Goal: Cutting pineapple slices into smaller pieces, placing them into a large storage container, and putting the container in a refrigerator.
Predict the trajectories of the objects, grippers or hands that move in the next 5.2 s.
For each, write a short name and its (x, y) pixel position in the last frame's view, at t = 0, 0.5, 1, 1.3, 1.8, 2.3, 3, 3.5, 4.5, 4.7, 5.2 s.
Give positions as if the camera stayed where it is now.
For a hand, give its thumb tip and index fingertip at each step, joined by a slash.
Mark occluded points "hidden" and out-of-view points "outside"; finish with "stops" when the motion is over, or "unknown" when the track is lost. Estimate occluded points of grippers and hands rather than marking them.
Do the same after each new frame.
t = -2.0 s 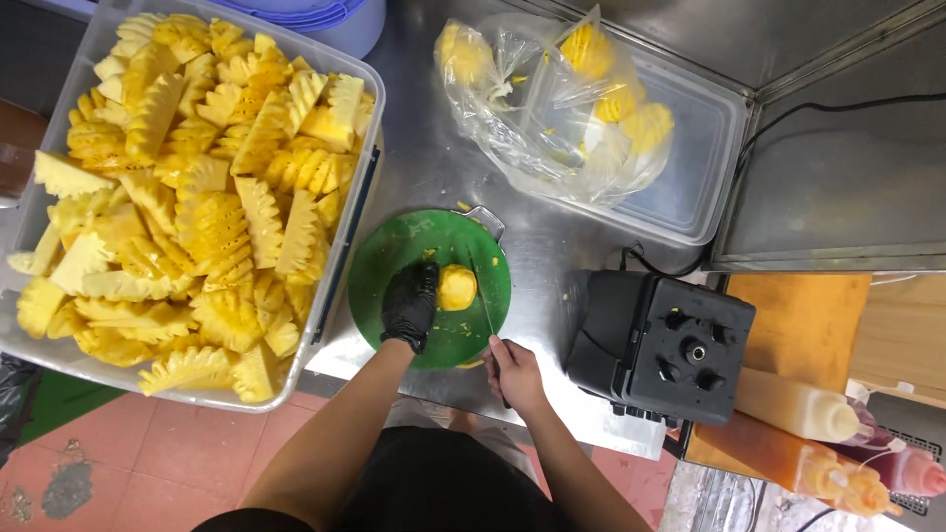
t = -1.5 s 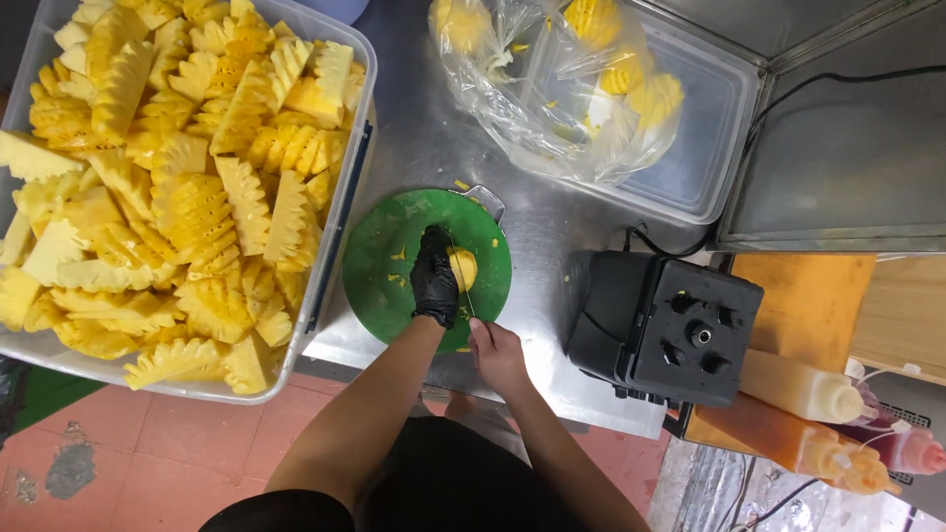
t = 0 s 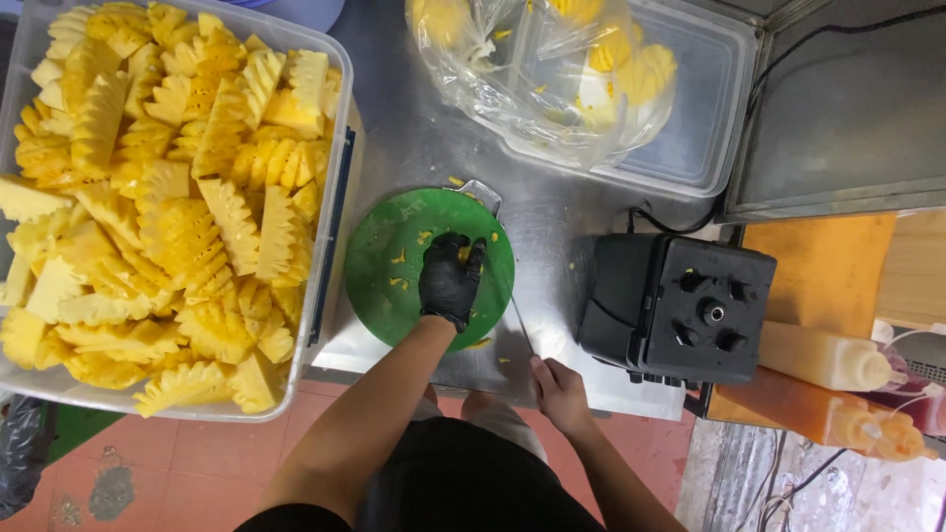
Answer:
black-handled kitchen knife: (526, 340) (467, 301) (478, 323) (506, 341) (529, 314) (509, 309) (508, 298) (495, 306) (479, 299) (471, 306) (498, 314)
peeled pineapple chunk: (463, 256) (463, 267) (475, 257) (472, 243) (200, 342) hidden hidden hidden hidden hidden hidden
left hand: (480, 254)/(468, 242) (442, 242)/(439, 224) (487, 260)/(480, 231) (475, 217)/(452, 206) (167, 325)/(120, 304) (204, 317)/(141, 281) (199, 323)/(112, 266) (179, 168)/(103, 55) (252, 227)/(218, 141) (281, 215)/(246, 121) (277, 285)/(315, 251)
right hand: (525, 353)/(523, 373) (474, 327)/(469, 351) (483, 335)/(481, 361) (516, 363)/(507, 391) (540, 337)/(526, 354) (523, 337)/(511, 354) (508, 329)/(514, 345) (490, 343)/(494, 357) (473, 335)/(473, 358) (465, 339)/(462, 359) (486, 349)/(482, 368)

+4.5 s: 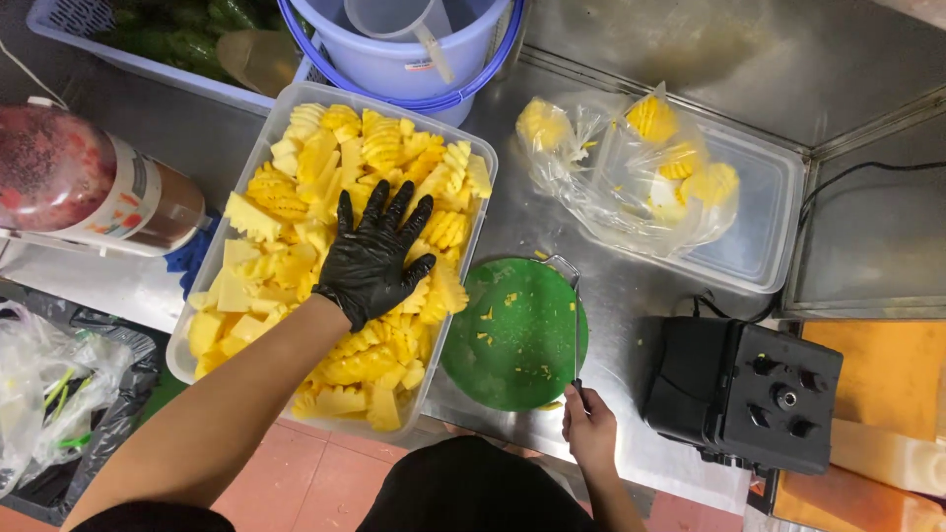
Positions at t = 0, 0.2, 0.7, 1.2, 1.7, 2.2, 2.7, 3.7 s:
black-handled kitchen knife: (576, 355) (571, 359) (599, 371) (606, 377) (622, 384) (601, 380) (604, 382) (582, 369)
left hand: (429, 263)/(425, 198) (454, 257)/(448, 186) (430, 315)/(462, 291) (463, 316)/(471, 253) (396, 257)/(399, 204) (376, 265)/(380, 224) (386, 353)/(379, 307) (402, 383)/(377, 322)
right hand: (570, 387)/(567, 410) (564, 389)/(559, 409) (583, 401)/(577, 420) (590, 403)/(583, 423) (605, 408)/(598, 424) (590, 407)/(586, 428) (601, 402)/(597, 418) (579, 395)/(581, 407)

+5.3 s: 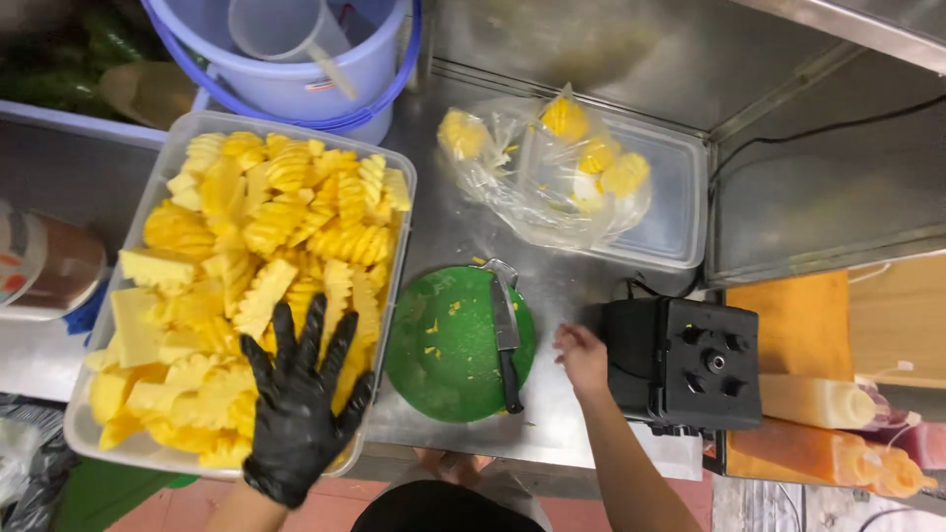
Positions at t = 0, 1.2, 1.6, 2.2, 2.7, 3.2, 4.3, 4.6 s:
clear plastic bag of peeled pineapples: (544, 171) (538, 166) (523, 168) (477, 117) (456, 132) stops
clear plastic lid with white label: (621, 189) (621, 189) (621, 189) (621, 189) (611, 197) (633, 208) (363, 329) (160, 363)
right hand: (563, 333)/(559, 328) (469, 142)/(493, 159) (503, 119)/(503, 130) outside/(540, 3) (593, 253)/(589, 259) (635, 242)/(632, 246) (312, 374)/(362, 396) (141, 349)/(185, 331)

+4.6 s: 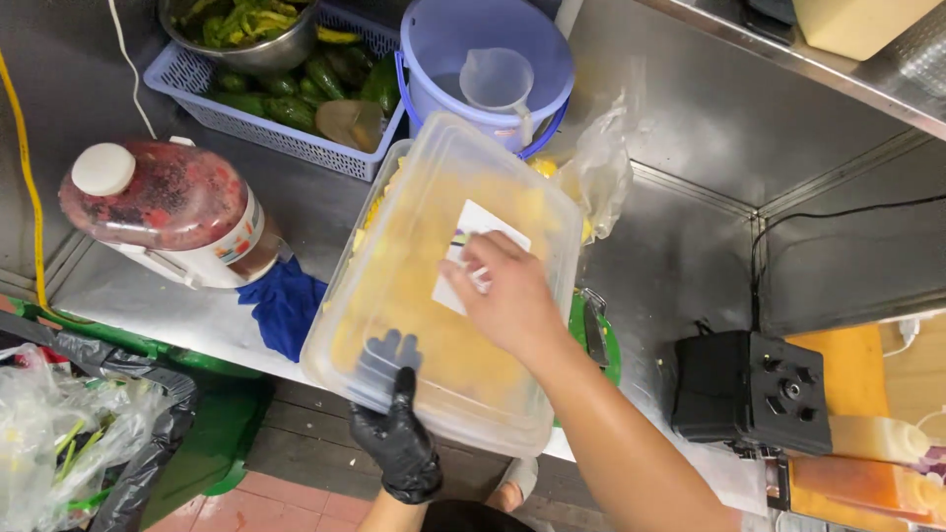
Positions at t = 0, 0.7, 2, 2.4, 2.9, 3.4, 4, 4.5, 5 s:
clear plastic lid with white label: (451, 281) (438, 275) (438, 271) (436, 275) (444, 279) (448, 275) (456, 281) (474, 295) (473, 286)
left hand: (420, 377)/(385, 346) (360, 247)/(346, 221) (359, 233)/(361, 223) (359, 236)/(355, 240) (372, 245)/(352, 232) (368, 236)/(352, 213) (520, 406)/(537, 314) (512, 408)/(519, 311) (515, 392)/(527, 307)
right hand: (444, 268)/(468, 263) (539, 275)/(555, 248) (534, 251)/(553, 247) (530, 252)/(532, 256) (535, 249)/(550, 230) (535, 263)/(531, 272) (529, 278)/(526, 283) (520, 279)/(524, 294) (527, 322)/(534, 304)

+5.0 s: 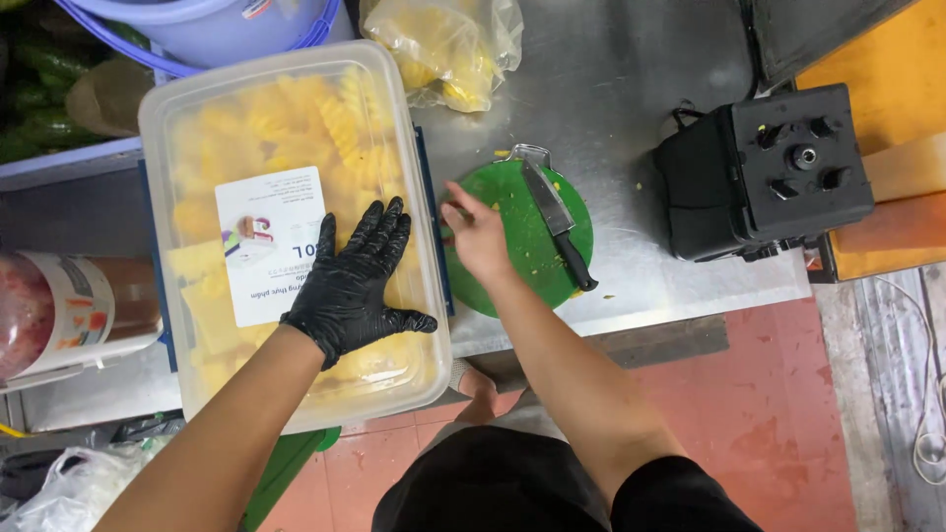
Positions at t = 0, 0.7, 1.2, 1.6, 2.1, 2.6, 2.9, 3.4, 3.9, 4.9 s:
clear plastic lid with white label: (293, 244) (311, 218) (314, 216) (314, 224) (312, 215) (312, 231) (312, 229) (306, 233) (303, 229) (298, 219)
left hand: (430, 331)/(404, 218) (422, 328)/(416, 192) (421, 321)/(425, 192) (423, 317)/(425, 193) (428, 315)/(420, 185) (420, 317)/(415, 182) (424, 317)/(409, 174) (425, 290)/(405, 158) (423, 290)/(407, 155) (429, 284)/(411, 155)
right hand: (443, 216)/(447, 187) (428, 234)/(425, 194) (458, 219)/(439, 206) (439, 228)/(429, 221) (439, 237)/(442, 232) (417, 197)/(424, 159) (434, 148)/(435, 128) (438, 161)/(433, 141) (450, 163)/(441, 152) (474, 217)/(468, 209)

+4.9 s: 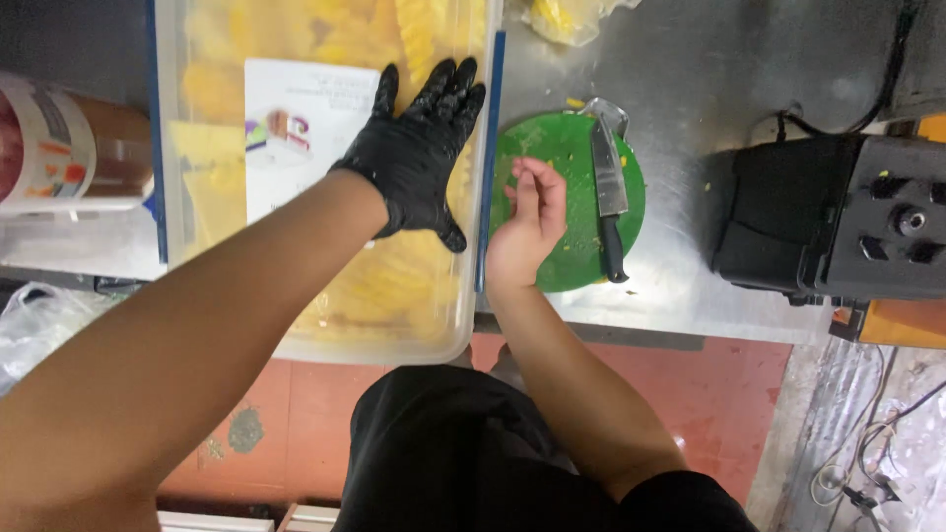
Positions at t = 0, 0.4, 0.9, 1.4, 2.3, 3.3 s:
clear plastic lid with white label: (321, 155) (311, 182) (310, 195) (333, 177) (319, 181) (302, 324)
large clear storage container of pineapple slices: (321, 160) (321, 160) (321, 160) (333, 183) (321, 187) (303, 330)
left hand: (457, 263)/(470, 103) (445, 328)/(474, 166) (437, 342)/(461, 197) (200, 176)/(199, 188) (357, 372)/(362, 371) (206, 461)/(233, 434)
right hand: (523, 194)/(518, 182) (508, 207)/(496, 188) (552, 191)/(540, 174) (489, 134)/(489, 119) outside (274, 79)/(334, 94)

